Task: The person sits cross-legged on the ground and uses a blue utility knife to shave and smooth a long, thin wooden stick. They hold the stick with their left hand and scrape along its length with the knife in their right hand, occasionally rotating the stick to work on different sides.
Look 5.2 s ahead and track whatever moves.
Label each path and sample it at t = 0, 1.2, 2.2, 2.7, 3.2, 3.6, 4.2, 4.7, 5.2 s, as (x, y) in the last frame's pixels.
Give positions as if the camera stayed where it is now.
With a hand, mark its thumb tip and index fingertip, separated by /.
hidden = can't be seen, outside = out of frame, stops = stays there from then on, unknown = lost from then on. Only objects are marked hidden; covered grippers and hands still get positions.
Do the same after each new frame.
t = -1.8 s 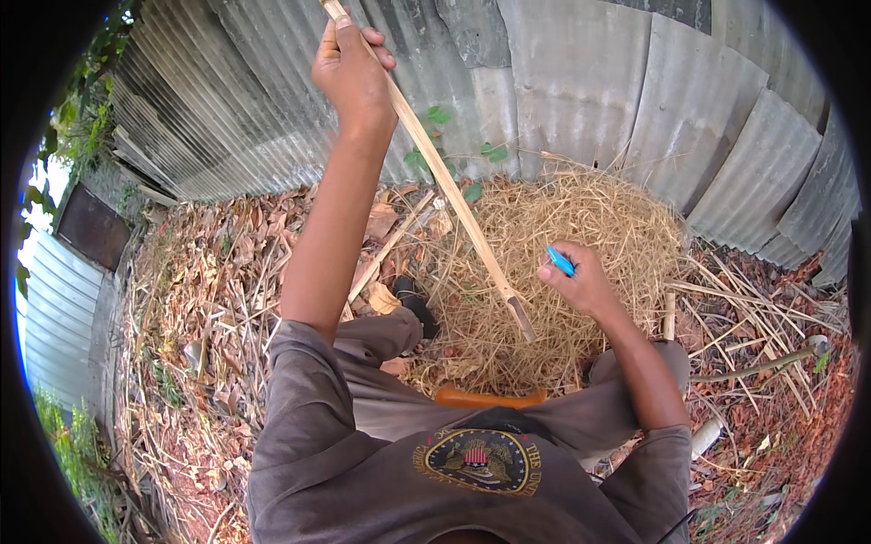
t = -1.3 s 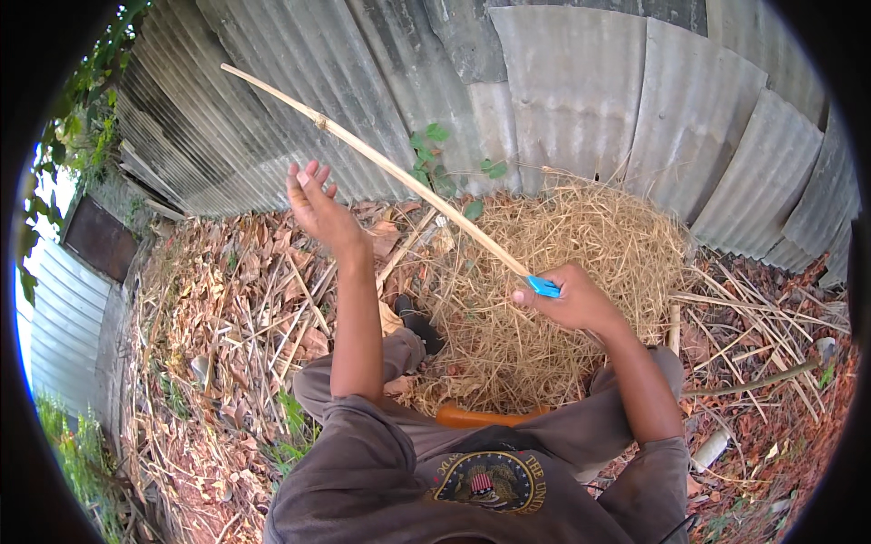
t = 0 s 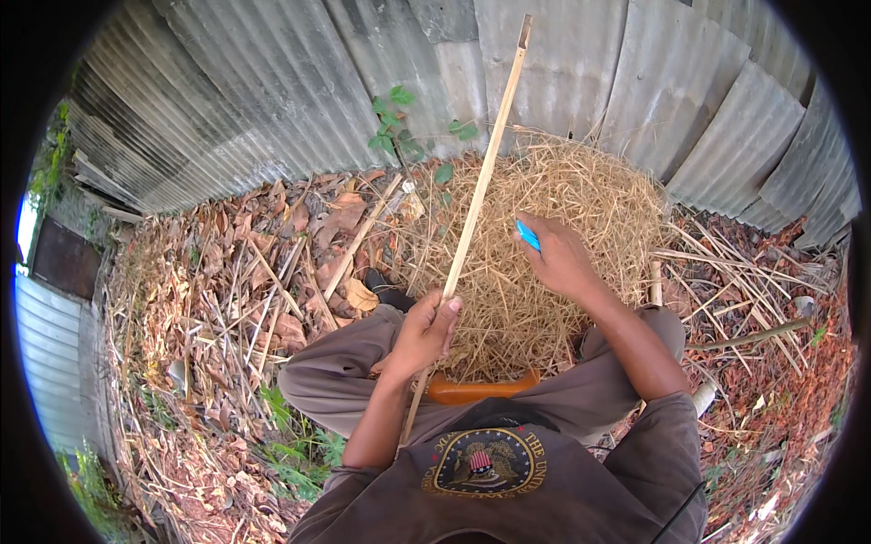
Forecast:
long thin wooden stick: (464, 245) (474, 271) (514, 320) (470, 310) (477, 255) (482, 265) (480, 278) (501, 297) (503, 313)
blue utility knife: (529, 237) (519, 226) (611, 162) (570, 215) (505, 290) (519, 240) (506, 269) (566, 171) (603, 160)
left hand: (455, 301)/(456, 315) (464, 333)/(461, 312) (466, 414)/(470, 385) (429, 411)/(436, 408) (466, 323)/(470, 307) (468, 335)/(471, 324) (464, 359)/(464, 337) (469, 388)/(472, 364) (451, 411)/(456, 388)
right hand: (519, 237)/(521, 211) (496, 233)/(534, 241) (593, 159)/(618, 172) (657, 142)/(662, 178) (484, 313)/(531, 294) (497, 257)/(539, 251) (486, 277)/(526, 268) (544, 170)/(577, 192) (589, 160)/(614, 168)

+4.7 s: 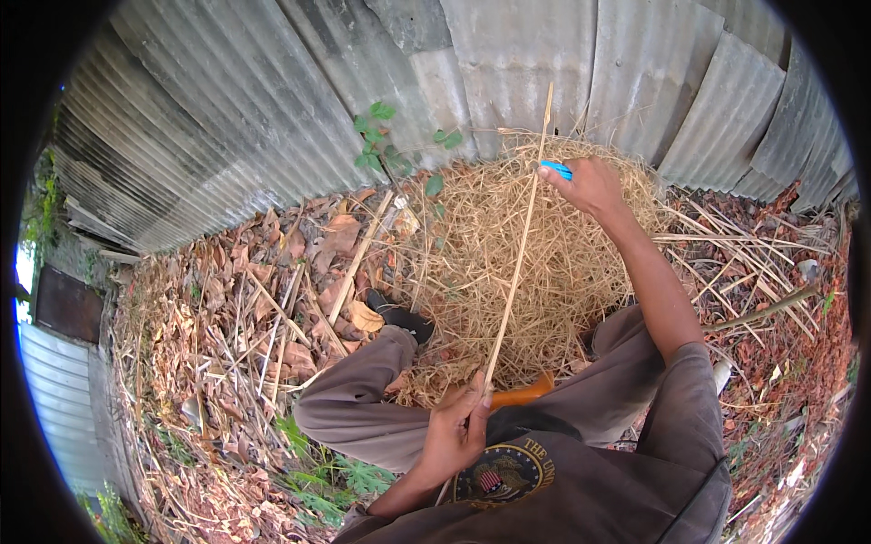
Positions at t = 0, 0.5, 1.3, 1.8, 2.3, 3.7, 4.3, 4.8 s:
long thin wooden stick: (508, 307) (511, 323) (473, 265) (469, 277) (467, 271) (464, 263) (458, 267) (487, 297)
blue utility knife: (559, 170) (595, 154) (502, 298) (496, 314) (493, 321) (496, 282) (487, 297) (529, 206)
left hand: (485, 401)/(485, 377) (469, 426)/(472, 403) (470, 335)/(477, 316) (468, 343)/(467, 339) (470, 355)/(466, 338) (465, 340)/(459, 321) (459, 344)/(456, 334) (475, 381)/(470, 361)
right hand: (537, 173)/(572, 190) (580, 156)/(606, 161) (484, 325)/(531, 303) (479, 342)/(527, 315) (485, 327)/(529, 303) (481, 299)/(526, 267) (473, 313)/(519, 289) (508, 217)/(549, 228)

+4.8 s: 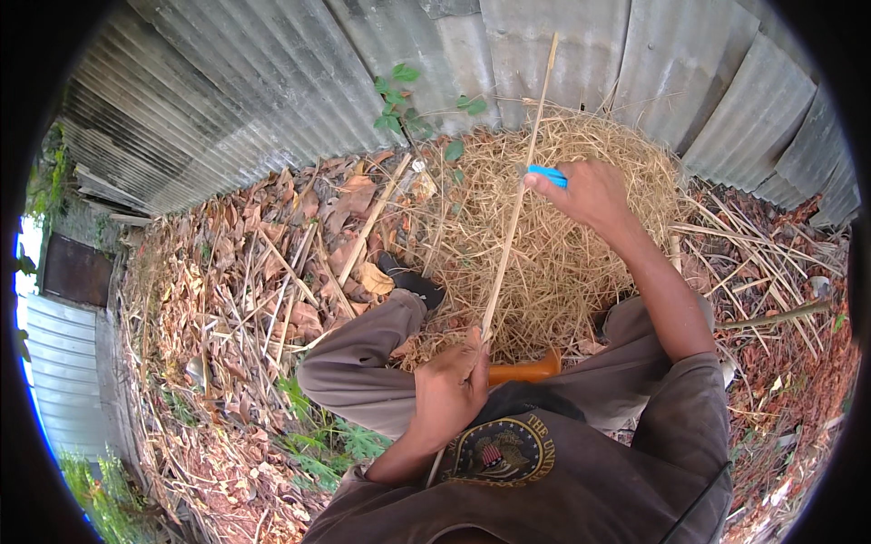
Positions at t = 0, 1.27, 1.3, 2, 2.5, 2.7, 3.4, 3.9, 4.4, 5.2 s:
long thin wooden stick: (502, 265) (487, 268) (482, 264) (501, 266) (539, 304) (509, 298) (482, 238) (483, 250) (491, 250) (501, 257)
blue utility knife: (551, 175) (519, 232) (509, 253) (553, 167) (641, 121) (625, 143) (513, 279) (514, 263) (518, 256) (547, 200)
left hand: (484, 351)/(480, 330) (476, 349)/(474, 334) (475, 348)/(473, 332) (480, 362)/(479, 340) (484, 417)/(488, 398) (467, 403)/(473, 398) (450, 294)/(472, 318) (458, 295)/(482, 322) (459, 298)/(480, 330) (463, 316)/(476, 352)
right hand: (528, 185)/(569, 201) (507, 232)/(553, 231) (498, 252)/(544, 246) (539, 173)/(579, 186) (637, 111)/(657, 140) (685, 129)/(694, 158) (494, 302)/(537, 278) (495, 280)/(540, 261) (496, 276)/(539, 257) (524, 218)/(566, 205)

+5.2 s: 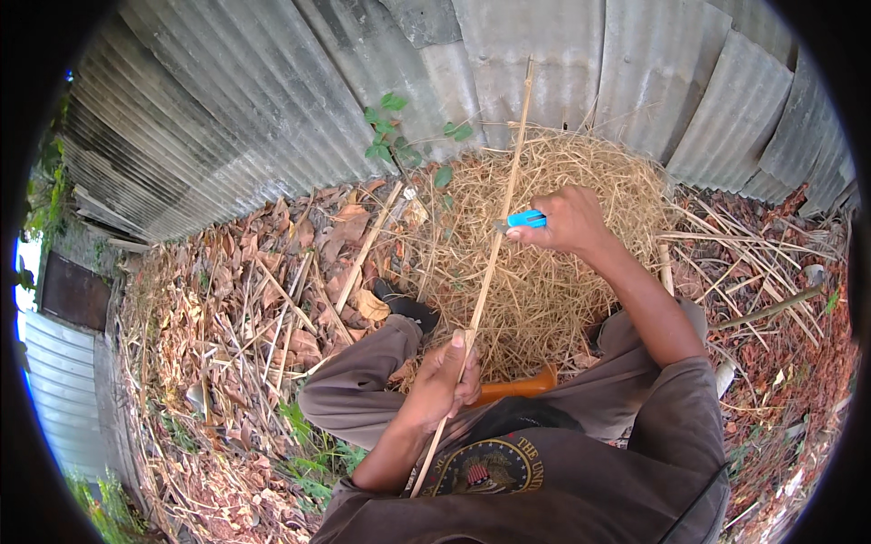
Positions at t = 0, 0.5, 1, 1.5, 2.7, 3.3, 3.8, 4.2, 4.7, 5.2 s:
long thin wooden stick: (487, 276) (486, 303) (508, 324) (473, 261) (514, 296) (406, 302) (488, 269) (487, 274) (488, 277) (503, 292)
blue utility knife: (529, 219) (557, 173) (599, 148) (562, 199) (580, 156) (621, 169) (529, 221) (538, 206) (526, 230) (564, 160)
left hand: (454, 334)/(468, 367) (441, 372)/(452, 405) (456, 406)/(464, 438) (447, 320)/(464, 345) (498, 362)/(500, 377) (399, 364)/(411, 381) (471, 314)/(482, 339) (471, 312)/(482, 336) (484, 323)/(486, 341) (492, 356)/(502, 361)
right hand: (508, 238)/(549, 223) (540, 174)/(574, 185) (610, 147)/(634, 159) (538, 207)/(575, 220) (564, 152)/(597, 173) (600, 161)/(626, 191) (498, 252)/(539, 245) (509, 229)/(547, 231) (501, 247)/(540, 248) (551, 153)/(583, 177)

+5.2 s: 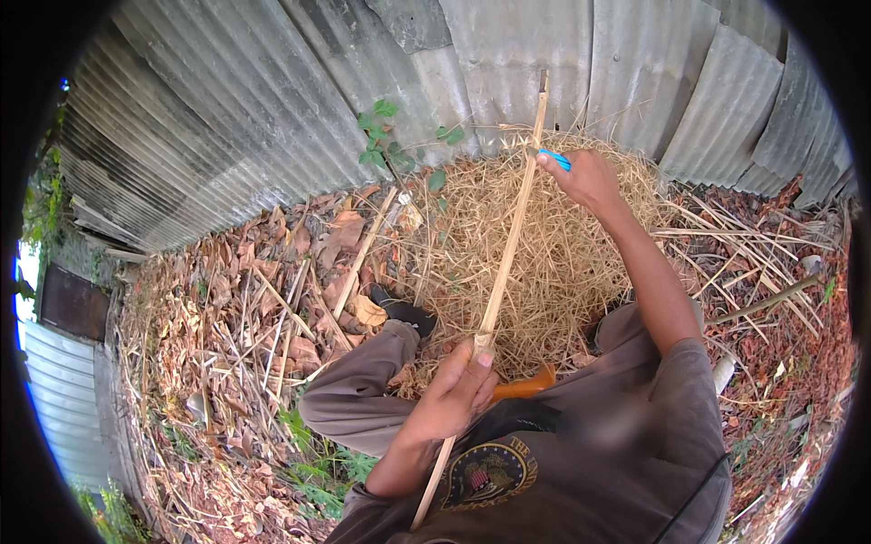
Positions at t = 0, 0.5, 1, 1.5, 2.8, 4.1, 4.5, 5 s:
long thin wooden stick: (498, 291) (502, 327) (451, 276) (482, 281) (486, 294) (477, 314) (481, 317) (502, 335)
blue utility knife: (558, 159) (607, 153) (525, 232) (526, 211) (528, 215) (641, 159) (549, 192) (583, 149)
left hand: (489, 355)/(499, 360) (459, 406)/(472, 411) (441, 330)/(452, 345) (462, 319)/(479, 338) (474, 354)/(479, 373) (448, 388)/(448, 403) (449, 392)/(450, 409) (468, 418)/(475, 428)
right hand: (545, 152)/(577, 176) (601, 149)/(626, 156) (507, 241)/(546, 241) (496, 242)/(537, 240) (515, 207)/(553, 217) (619, 147)/(636, 176) (536, 200)/(557, 201) (570, 152)/(591, 158)

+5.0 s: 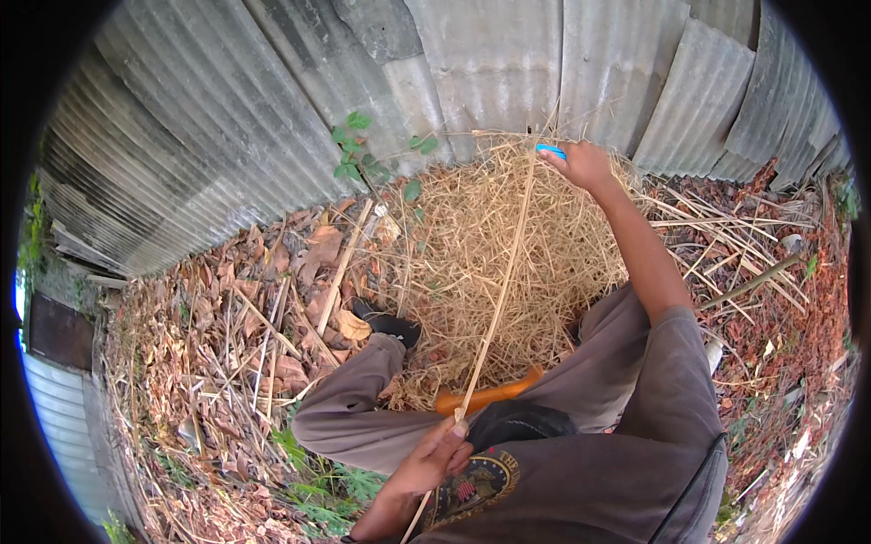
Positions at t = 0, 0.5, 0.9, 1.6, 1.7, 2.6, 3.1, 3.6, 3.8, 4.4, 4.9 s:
long thin wooden stick: (487, 341) (437, 318) (428, 283) (461, 297) (455, 297) (446, 298) (451, 290) (478, 309) (484, 330) (458, 300) (444, 282)
blue utility knife: (553, 151) (601, 154) (466, 288) (500, 194) (492, 215) (478, 253) (482, 221) (531, 142) (561, 139) (580, 137) (481, 244)
left hand: (462, 426)/(470, 435) (423, 398)/(430, 409) (426, 351)/(435, 363) (455, 367)/(459, 378) (454, 365)/(459, 377) (450, 363)/(459, 370) (453, 357)/(456, 371) (470, 399)/(475, 405) (464, 422)/(477, 415) (434, 376)/(445, 392) (430, 320)/(448, 344)
right hand: (540, 155)/(562, 159) (585, 145)/(606, 167) (454, 307)/(493, 286) (469, 225)/(512, 230) (465, 242)/(507, 243) (458, 280)/(503, 269) (458, 248)/(499, 235) (512, 144)/(543, 157) (542, 143)/(568, 150) (557, 131)/(584, 159) (459, 275)/(500, 260)

